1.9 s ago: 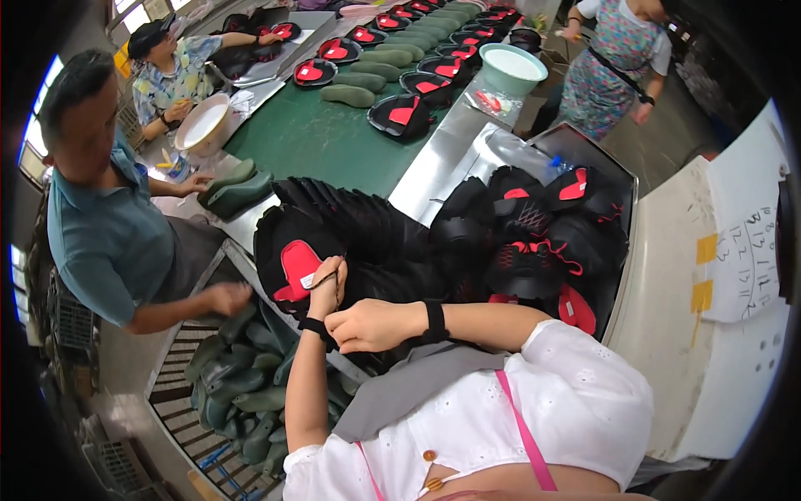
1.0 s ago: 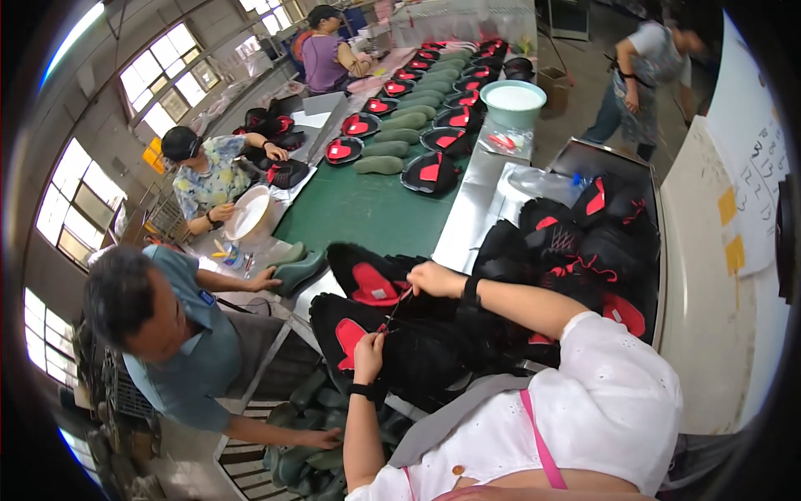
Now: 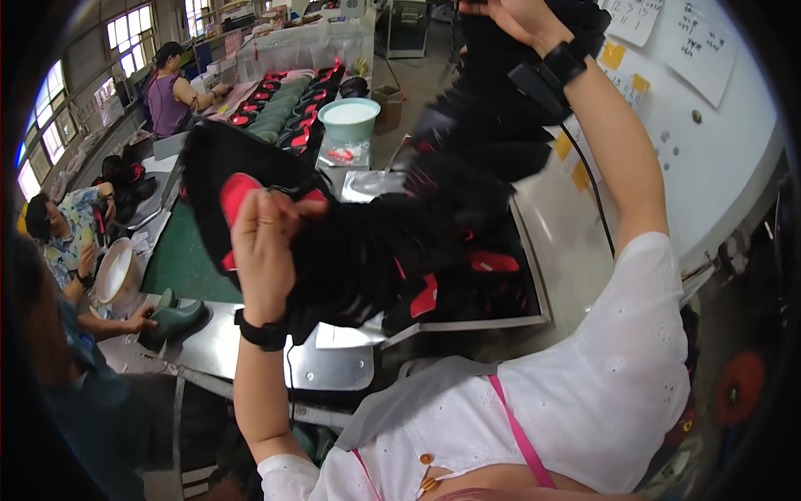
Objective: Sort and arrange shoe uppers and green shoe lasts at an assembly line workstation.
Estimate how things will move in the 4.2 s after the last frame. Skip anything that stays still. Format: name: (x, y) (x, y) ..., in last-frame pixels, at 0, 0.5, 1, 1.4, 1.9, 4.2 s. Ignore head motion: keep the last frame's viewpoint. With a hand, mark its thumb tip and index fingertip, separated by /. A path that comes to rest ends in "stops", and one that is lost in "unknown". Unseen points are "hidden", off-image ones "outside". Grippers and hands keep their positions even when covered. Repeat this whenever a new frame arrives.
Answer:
bundle of black and red shoe uppers: (400, 219) (427, 236) (395, 242) (384, 253) (376, 251) (396, 255)
black cord: (285, 192) hidden hidden hidden hidden outside
left hand: (267, 192)/(291, 215) (356, 243)/(358, 248) (333, 254)/(337, 257) (322, 252)/(331, 251) (322, 259)/(330, 261) unknown
right hand: outside (415, 151)/(420, 158) (396, 185)/(388, 190) (395, 219)/(367, 202) (418, 237)/(390, 212) (386, 284)/(354, 279)

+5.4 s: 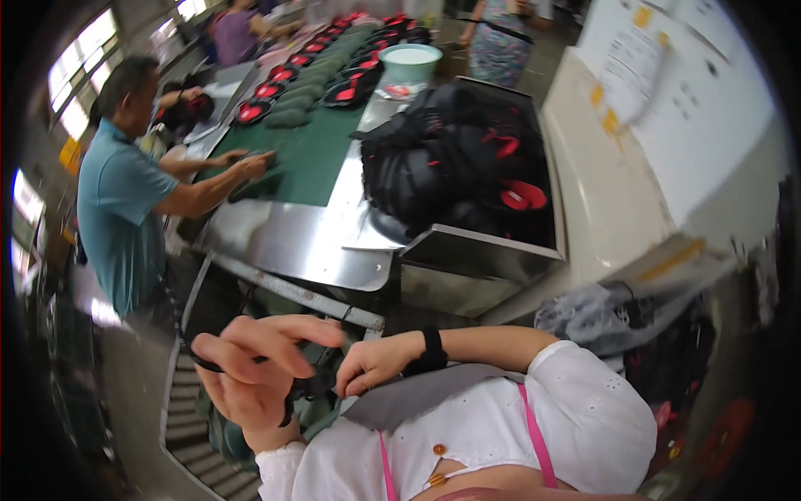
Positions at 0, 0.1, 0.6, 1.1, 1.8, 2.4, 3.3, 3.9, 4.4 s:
black cord: (206, 363) (206, 380) outside outside (607, 464) (590, 462) (701, 281) (665, 268) hidden
left hand: (214, 375)/(247, 371) (226, 397)/(257, 396) outside outside (660, 423)/(651, 428) (525, 437)/(553, 412) (710, 263)/(715, 269) (664, 273)/(666, 266) (671, 305)/(689, 292)
right hand: (358, 396)/(330, 389) (368, 397)/(339, 378) (495, 469)/(478, 438) (518, 474)/(533, 452) (554, 497)/(548, 494) (577, 495)/(579, 491) (533, 458)/(554, 442) (495, 488)/(509, 481) (498, 482)/(513, 476)

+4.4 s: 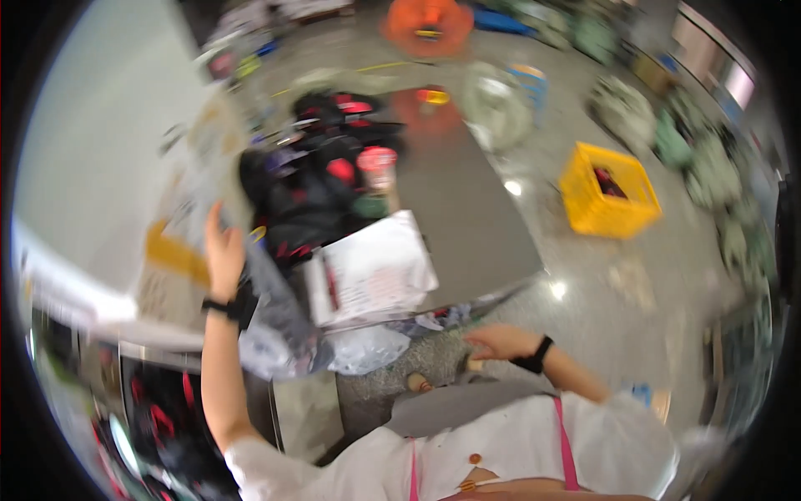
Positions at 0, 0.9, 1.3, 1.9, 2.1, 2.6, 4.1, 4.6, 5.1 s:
bundle of black and red shoe uppers: (608, 184) (608, 184) (608, 184) (608, 184) (607, 190) (599, 202) (607, 324) (509, 381) (386, 483)
left hand: (237, 232)/(223, 205) (505, 276)/(479, 252) (519, 268)/(494, 263) (547, 263)/(536, 273) (569, 270)/(557, 282) (617, 297)/(611, 309) (606, 374)/(589, 386) (516, 441)/(503, 435) outside
right hand: (473, 359)/(465, 338) (597, 320)/(595, 320) (606, 289)/(604, 291) (624, 195)/(623, 196) (615, 195)/(611, 188) (611, 205)/(609, 204) (641, 227)/(632, 222) (591, 262)/(572, 256) (349, 316)/(297, 304)

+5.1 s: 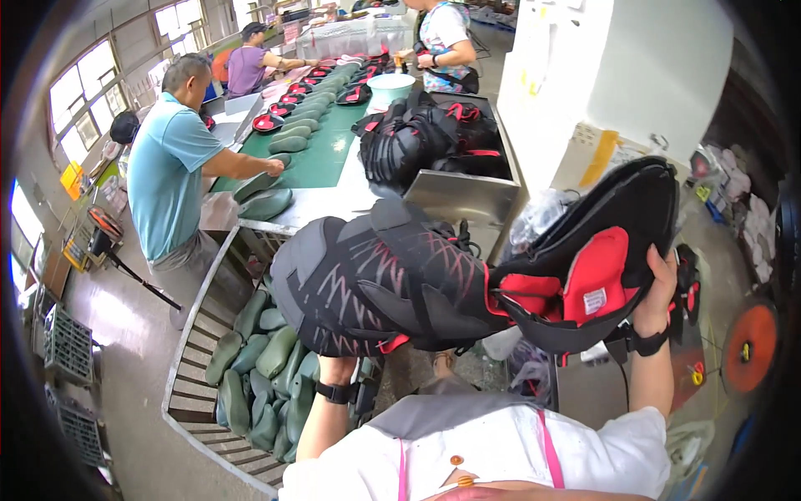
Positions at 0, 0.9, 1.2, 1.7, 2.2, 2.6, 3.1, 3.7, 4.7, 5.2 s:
bundle of black and red shoe uppers: (469, 278) (367, 170) (372, 170) (381, 179) (367, 152) (364, 169) (361, 170) (361, 179) (368, 143) (381, 161)
left hand: (320, 323)/(333, 307) (297, 260)/(291, 255) (323, 221)/(318, 210) (356, 241)/(335, 232) (323, 197)/(309, 197) (323, 246)/(311, 242) (330, 185)/(319, 179) (307, 171)/(292, 178) (313, 166)/(294, 155) (342, 170)/(318, 160)
right hand: (649, 242)/(644, 219) (436, 103)/(435, 98) (442, 103)/(439, 98) (436, 111)/(439, 105) (414, 92)/(413, 84) (412, 124)/(404, 114) (417, 125)/(411, 121) (415, 143)/(409, 121) (442, 133)/(439, 115) (453, 63)/(460, 38)

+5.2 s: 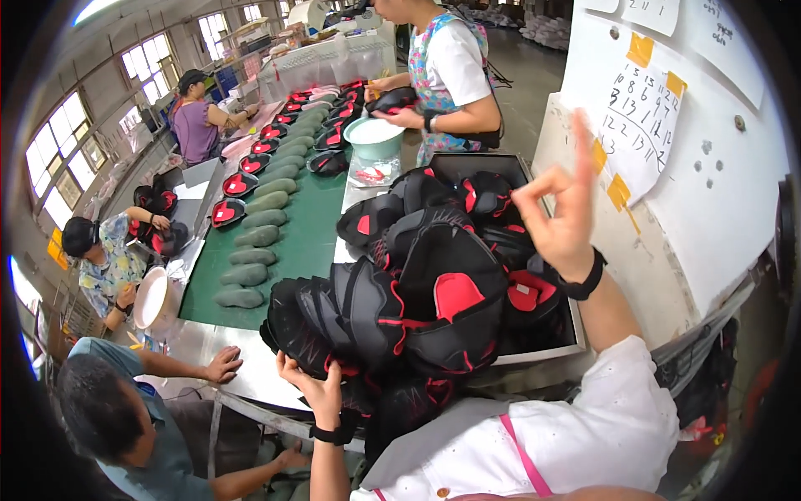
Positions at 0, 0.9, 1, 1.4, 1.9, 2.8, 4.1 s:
bundle of black and red shoe uppers: (388, 319) (346, 353) (340, 348) (352, 341) (353, 334) (341, 347) outside
left hand: (333, 364)/(293, 353) (402, 379)/(403, 373) (374, 385)/(381, 387) (341, 346)/(341, 345) (362, 356)/(351, 341) (342, 365)/(343, 357) outside
right hand: (525, 192)/(554, 138) (392, 355)/(347, 345) (404, 339)/(370, 328) (410, 331)/(384, 314) (425, 316)/(396, 292) (418, 275)/(392, 254) (629, 473)/(664, 384)

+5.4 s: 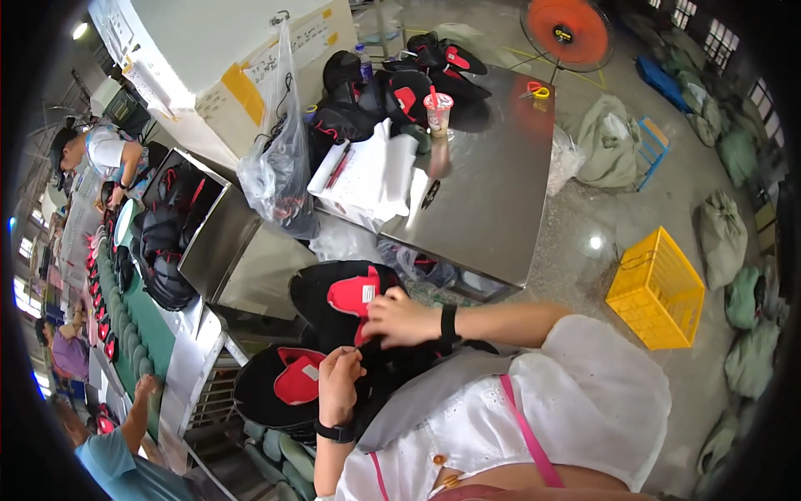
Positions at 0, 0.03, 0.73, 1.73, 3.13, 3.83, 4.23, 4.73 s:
bundle of black and red shoe uppers: (332, 344) (334, 343) (389, 312) (377, 339) (378, 334) (365, 340) (367, 335) (368, 334)
small black thread snips: (431, 194) (431, 194) (431, 194) (445, 264) (415, 320) (404, 321) stops
left hand: (353, 354)/(363, 357) (357, 352)/(366, 355) (401, 359)/(400, 355) (403, 343)/(403, 343) (413, 336)/(413, 331) (407, 335)/(408, 329) stops
right hand: (377, 347)/(373, 331) (377, 351)/(373, 336) (404, 357)/(406, 351) (449, 256)/(443, 261) (409, 314)/(421, 323) (395, 312)/(412, 322) stops

